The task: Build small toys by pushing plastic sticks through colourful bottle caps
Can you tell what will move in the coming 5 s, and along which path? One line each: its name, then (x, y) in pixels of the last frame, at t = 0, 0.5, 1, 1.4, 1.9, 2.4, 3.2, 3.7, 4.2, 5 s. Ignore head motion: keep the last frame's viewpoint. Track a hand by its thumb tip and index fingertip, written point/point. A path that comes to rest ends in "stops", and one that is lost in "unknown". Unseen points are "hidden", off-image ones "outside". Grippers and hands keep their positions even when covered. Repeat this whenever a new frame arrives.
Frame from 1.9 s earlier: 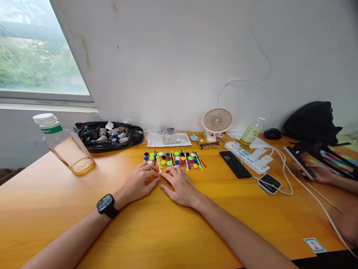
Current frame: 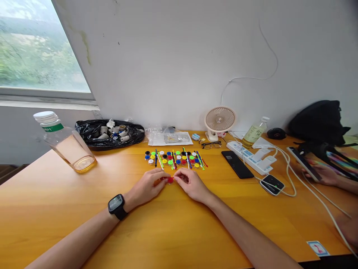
red plastic cap: (170, 180) (170, 181) (170, 181) (170, 181) (172, 182) (171, 183) (171, 183) (171, 183) (171, 183) (191, 180)
red plastic stick: (171, 177) (171, 180) (173, 179) (169, 181) (171, 182) (173, 180) (172, 184) (172, 184) (172, 184) (196, 197)
blue plastic cap: (147, 158) (147, 158) (147, 158) (147, 158) (147, 158) (147, 158) (147, 158) (147, 158) (144, 158) (160, 180)
white plastic cap: (150, 161) (150, 161) (150, 161) (150, 161) (150, 161) (150, 161) (150, 162) (139, 160) stops
left hand: (168, 180)/(173, 179) (170, 184)/(172, 185) (170, 187)/(173, 179) (164, 175)/(165, 169) (171, 188)/(175, 184) (168, 181)/(170, 171) (151, 164)/(152, 161) (144, 160)/(146, 154) (146, 159)/(144, 158) (157, 171)/(161, 167)
right hand: (174, 177)/(173, 180) (175, 178)/(175, 182) (177, 177)/(175, 177) (177, 175)/(177, 169) (177, 179)/(172, 180) (177, 176)/(175, 175) (183, 168)/(186, 176) (181, 171)/(184, 179) (181, 171)/(183, 178) (190, 184)/(194, 185)

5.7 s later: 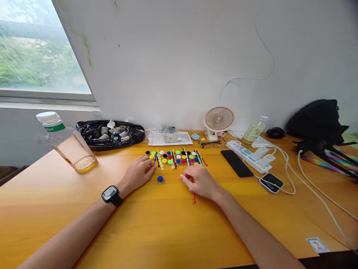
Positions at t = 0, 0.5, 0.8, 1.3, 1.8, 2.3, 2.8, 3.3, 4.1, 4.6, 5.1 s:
blue plastic cap: (160, 179) (160, 179) (160, 179) (160, 179) (160, 179) (169, 186) stops
blue plastic stick: (155, 159) (155, 159) (151, 167) (150, 168) (159, 173) (166, 178) (173, 183) (172, 183) stops
left hand: (155, 165)/(153, 169) (154, 166)/(155, 165) (152, 166)/(150, 169) (148, 168)/(147, 171) (160, 174)/(160, 176) (169, 185)/(173, 186) (171, 186)/(176, 186) (171, 186)/(174, 187) (170, 188)/(173, 181) (143, 161)/(143, 155) (146, 161)/(147, 158)
right hand: (182, 176)/(191, 182) (182, 176)/(190, 183) (181, 179)/(190, 184) (184, 180)/(192, 182) (182, 176)/(188, 181) (175, 184)/(171, 180) (179, 184)/(171, 185) (177, 182)/(175, 187) (178, 175)/(176, 169) (185, 163)/(186, 172) (180, 170)/(182, 179)

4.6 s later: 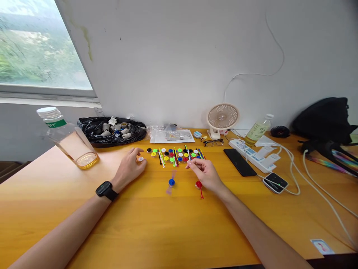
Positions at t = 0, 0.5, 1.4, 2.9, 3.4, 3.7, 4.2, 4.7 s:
blue plastic cap: (172, 182) (172, 182) (172, 182) hidden (207, 189) stops
blue plastic stick: (171, 183) (171, 183) (171, 183) (176, 184) (208, 189) stops
white plastic cap: (140, 159) (147, 156) hidden hidden hidden hidden hidden (174, 182)
white plastic stick: (162, 159) (162, 159) (161, 160) (146, 155) (145, 157) (171, 170) (178, 185) (174, 179)
left hand: (145, 159)/(145, 153) (147, 159)/(149, 156) (160, 165)/(163, 163) (150, 155)/(151, 155) (148, 157)/(150, 158) (165, 171)/(167, 173) (176, 185)/(179, 187) (176, 185)/(178, 181)
right hand: (188, 162)/(188, 171) (182, 169)/(184, 177) (182, 169)/(184, 178) (179, 193)/(174, 193) (207, 195)/(203, 192) (190, 174)/(187, 167) (180, 189)/(180, 189) (179, 179)/(176, 181)

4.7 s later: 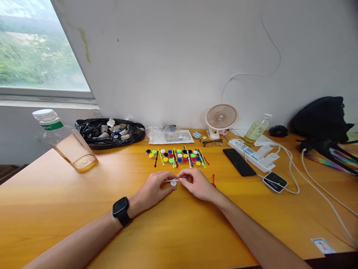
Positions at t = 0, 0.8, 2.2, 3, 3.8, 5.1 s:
blue plastic cap: (207, 190) (207, 190) (207, 190) (207, 190) hidden (170, 207)
blue plastic stick: (206, 189) (206, 189) (206, 189) (203, 186) (170, 245) (164, 206)
white plastic cap: (173, 183) (175, 184) (174, 183) (174, 183) (174, 183) (172, 193)
white plastic stick: (174, 180) (178, 182) (174, 183) (174, 183) (174, 183) (169, 187)
left hand: (176, 186)/(178, 182) (174, 186)/(175, 188) (145, 156)/(143, 148) (146, 160)/(152, 154) (155, 166)/(163, 159) (159, 167)/(161, 169)
right hand: (179, 180)/(176, 182) (178, 182)/(180, 188) (199, 156)/(201, 165) (211, 194)/(203, 185) (178, 240)/(173, 233) (163, 215)/(158, 199)

